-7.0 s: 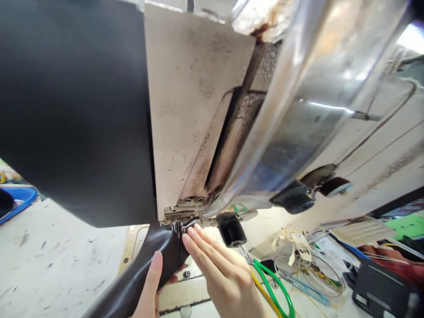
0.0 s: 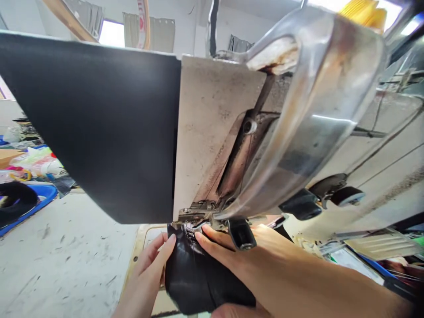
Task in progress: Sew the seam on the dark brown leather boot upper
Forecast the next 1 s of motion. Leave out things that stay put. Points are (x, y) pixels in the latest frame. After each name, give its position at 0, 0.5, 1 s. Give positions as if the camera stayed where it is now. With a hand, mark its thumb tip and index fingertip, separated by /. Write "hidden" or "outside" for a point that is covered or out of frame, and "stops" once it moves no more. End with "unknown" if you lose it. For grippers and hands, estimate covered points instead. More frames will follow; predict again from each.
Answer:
right hand: (216, 313)/(190, 235) (215, 291)/(195, 230) (218, 298)/(190, 235)

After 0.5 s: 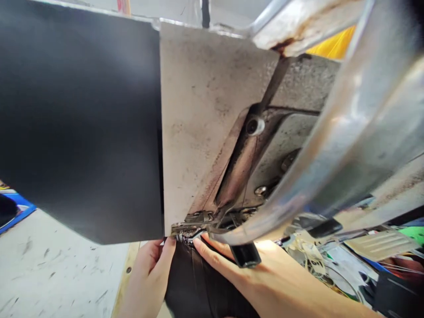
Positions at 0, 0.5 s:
left hand: (177, 237)/(173, 255) (174, 237)/(177, 245)

